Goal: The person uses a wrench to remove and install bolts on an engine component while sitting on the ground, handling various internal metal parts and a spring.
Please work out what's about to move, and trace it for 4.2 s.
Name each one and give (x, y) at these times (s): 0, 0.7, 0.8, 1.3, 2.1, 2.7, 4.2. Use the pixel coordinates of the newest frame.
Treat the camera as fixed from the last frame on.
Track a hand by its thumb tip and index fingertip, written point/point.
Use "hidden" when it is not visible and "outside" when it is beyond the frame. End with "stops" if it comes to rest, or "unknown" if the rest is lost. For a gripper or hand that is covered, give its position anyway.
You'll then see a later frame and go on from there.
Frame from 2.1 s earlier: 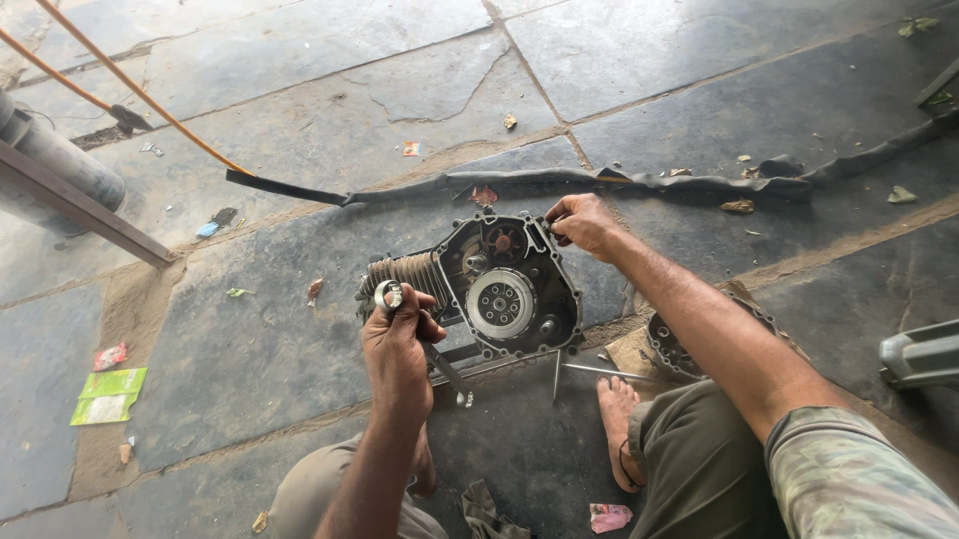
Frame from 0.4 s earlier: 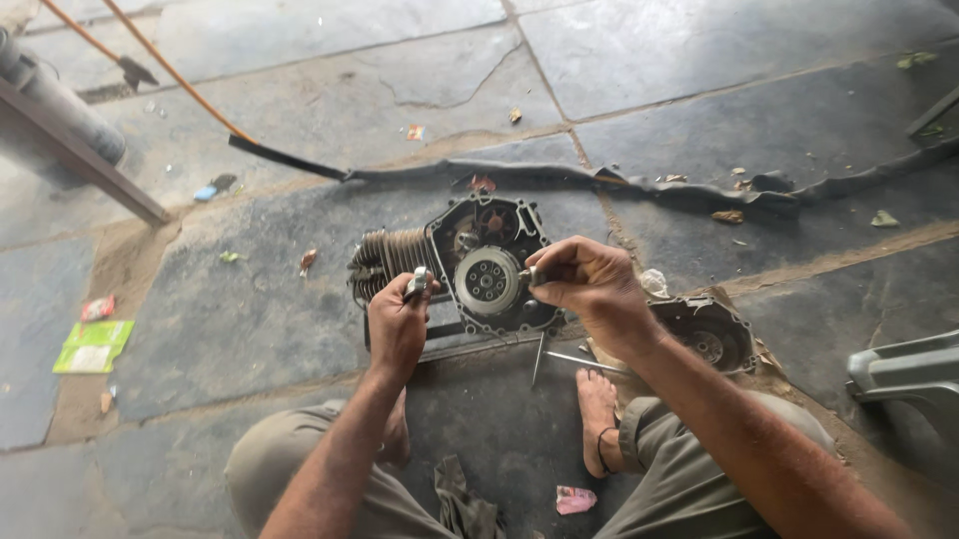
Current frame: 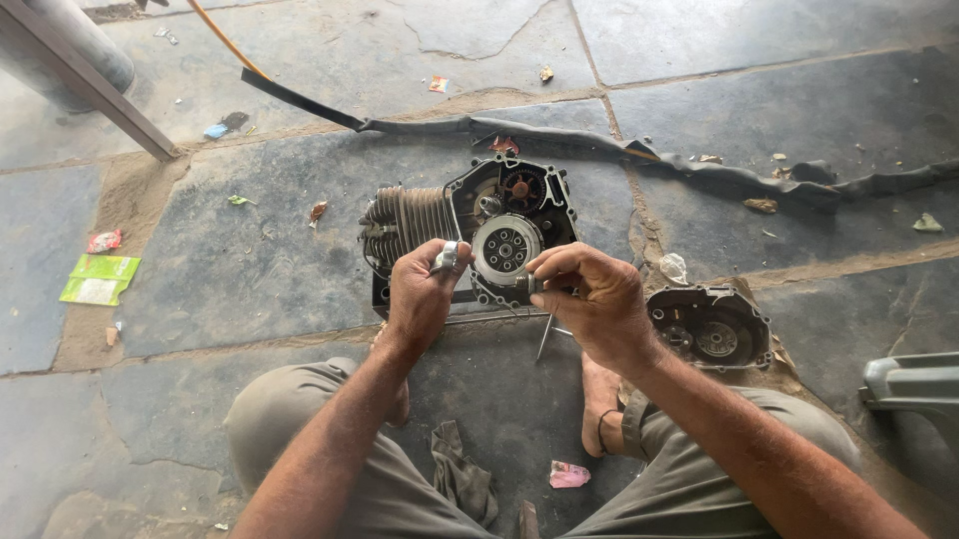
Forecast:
chrome ratchet wrench with socket: (445, 259) (444, 259) (445, 259) (449, 266) (451, 270) (472, 288) (483, 308)
short metal plug bolt with spring: (529, 283) (555, 261) (561, 257) (582, 246) (595, 235) (543, 275) (525, 293)
left hand: (464, 247)/(472, 263) (464, 248)/(468, 262) (465, 249)/(468, 266) (466, 257)/(468, 277) (469, 263)/(471, 279) (515, 298)/(504, 252) (522, 309)/(522, 274)
right hand: (533, 300)/(538, 281) (573, 264)/(558, 251) (581, 256)/(566, 246) (606, 243)/(581, 237) (618, 237)/(601, 227) (562, 276)/(557, 235) (540, 293)/(536, 249)

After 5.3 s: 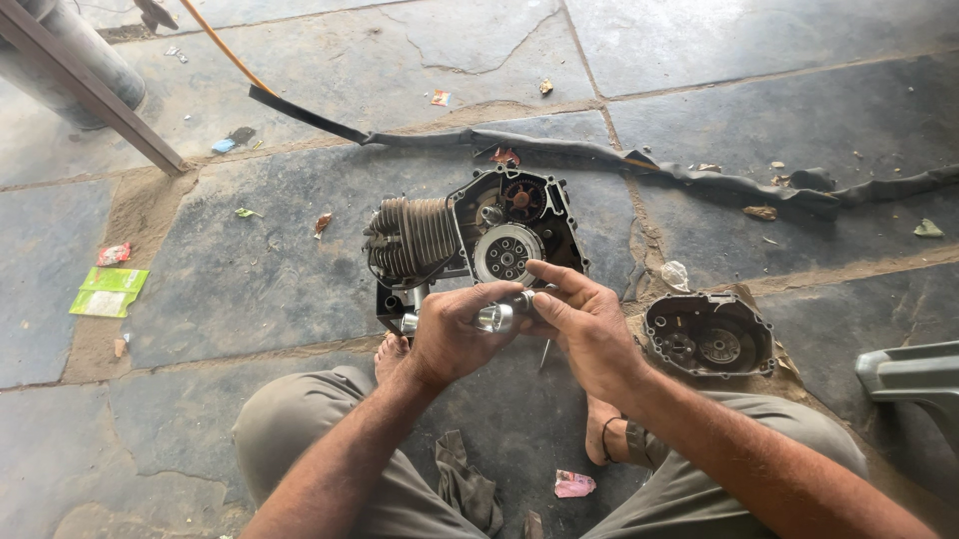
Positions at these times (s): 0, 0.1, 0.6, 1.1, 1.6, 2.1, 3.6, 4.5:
chrome ratchet wrench with socket: (487, 319) (488, 319) (486, 318) (480, 315) (479, 313) (478, 304) (483, 303) (431, 316)
short metal plug bolt with spring: (524, 301) (525, 301) (520, 303) (515, 299) (513, 303) (514, 301) (516, 299) (474, 301)
left hand: (525, 321)/(520, 283) (525, 320)/(520, 285) (524, 319)/(519, 291) (515, 313)/(513, 289) (515, 315)/(516, 289) (515, 317)/(519, 293) (516, 315)/(521, 296) (460, 317)/(462, 292)
right hand: (538, 296)/(525, 266) (540, 296)/(524, 269) (537, 299)/(515, 280) (536, 302)/(518, 293) (533, 305)/(525, 297) (536, 307)/(525, 289) (535, 311)/(524, 295) (495, 309)/(483, 291)

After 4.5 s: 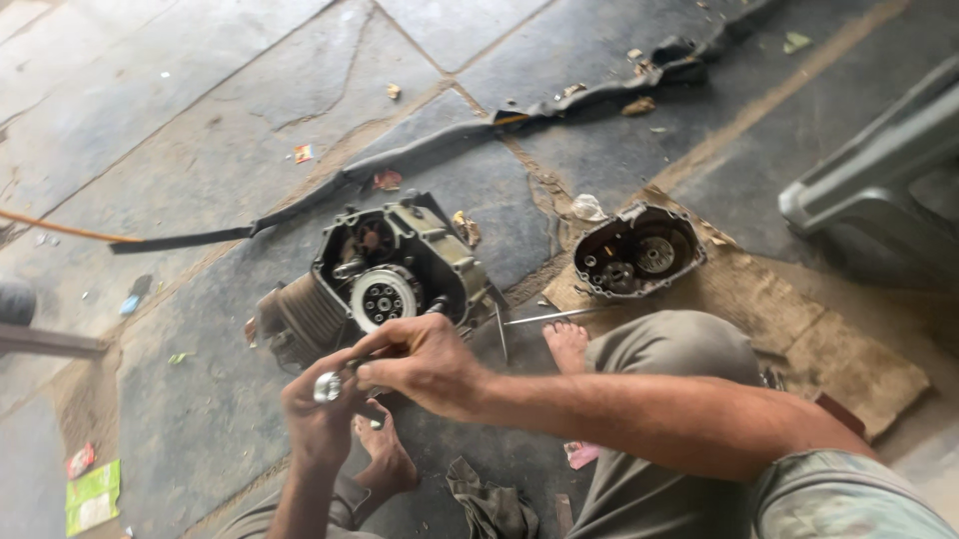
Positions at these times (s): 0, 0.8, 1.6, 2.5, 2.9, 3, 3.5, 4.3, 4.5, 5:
chrome ratchet wrench with socket: (337, 392) (334, 392) (318, 391) (296, 406) stops
short metal plug bolt with spring: (360, 364) (353, 354) (474, 206) (445, 197) stops
left hand: (364, 379)/(360, 353) (357, 370)/(347, 342) (336, 357)/(325, 336) (309, 362)/(292, 342) stops
right hand: (365, 371)/(351, 358) (361, 361)/(343, 346) (476, 212)/(471, 195) (447, 203)/(441, 189) (445, 204)/(436, 192) (445, 204)/(435, 192) (451, 203)/(435, 192) (449, 203)/(440, 192) (448, 202)/(443, 191) (441, 197)/(446, 197)

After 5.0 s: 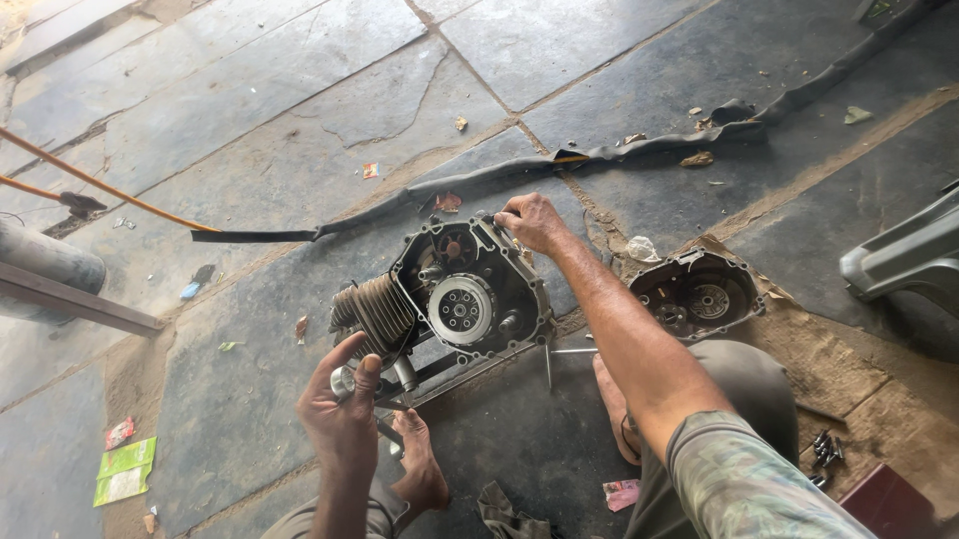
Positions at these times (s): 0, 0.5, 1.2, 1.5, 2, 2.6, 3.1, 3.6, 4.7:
chrome ratchet wrench with socket: (354, 395) (356, 399) (356, 406) (331, 417) (331, 422) (334, 427) stops
left hand: (375, 358)/(359, 339) (381, 363)/(365, 342) (380, 373)/(363, 348) (352, 381)/(339, 355) (352, 384)/(339, 357) (357, 391)/(346, 363) stops
right hand: (498, 218)/(501, 218) (492, 212)/(504, 220) (507, 212)/(507, 212) (511, 220)/(504, 214) (506, 224)/(503, 221) (507, 216)/(518, 223) (505, 211)/(518, 219) (502, 212)/(520, 219) (509, 222)/(521, 230)

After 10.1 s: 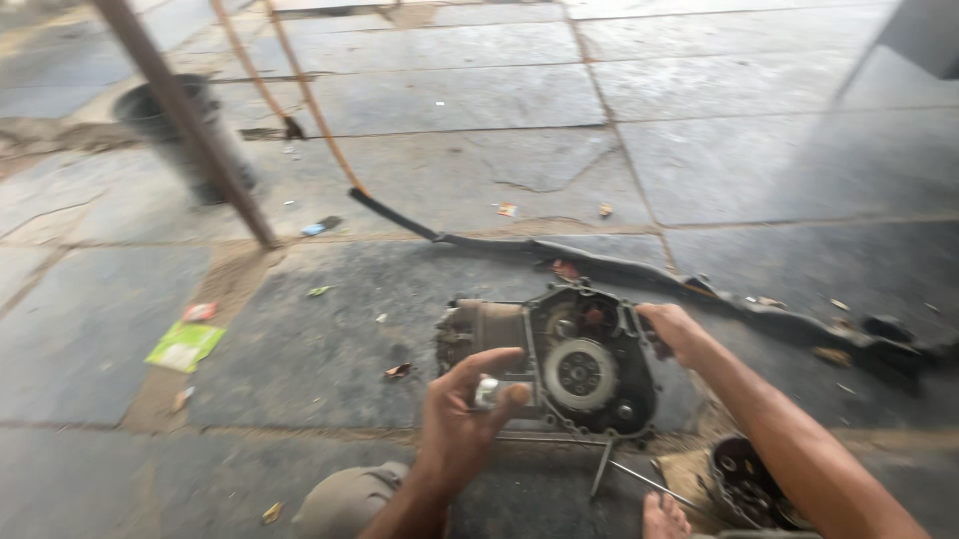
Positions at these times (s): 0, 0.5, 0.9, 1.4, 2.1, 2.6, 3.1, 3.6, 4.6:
chrome ratchet wrench with socket: (489, 394) (488, 400) (504, 389) (509, 392) (471, 400) (474, 400) (473, 405) (480, 409) (534, 382)
left hand: (526, 387)/(516, 350) (530, 395)/(520, 356) (536, 393)/(533, 360) (540, 397)/(536, 359) (515, 389)/(500, 351) (518, 396)/(504, 356) (518, 400)/(503, 358) (525, 406)/(512, 364) (561, 334)/(565, 324)
right hand: (637, 306)/(633, 325) (639, 313)/(643, 332) (632, 307)/(638, 308) (650, 308)/(661, 316) (658, 313)/(649, 305) (655, 318)/(646, 315) (658, 322)/(654, 314) (649, 308)/(652, 321) (598, 419)/(601, 394)

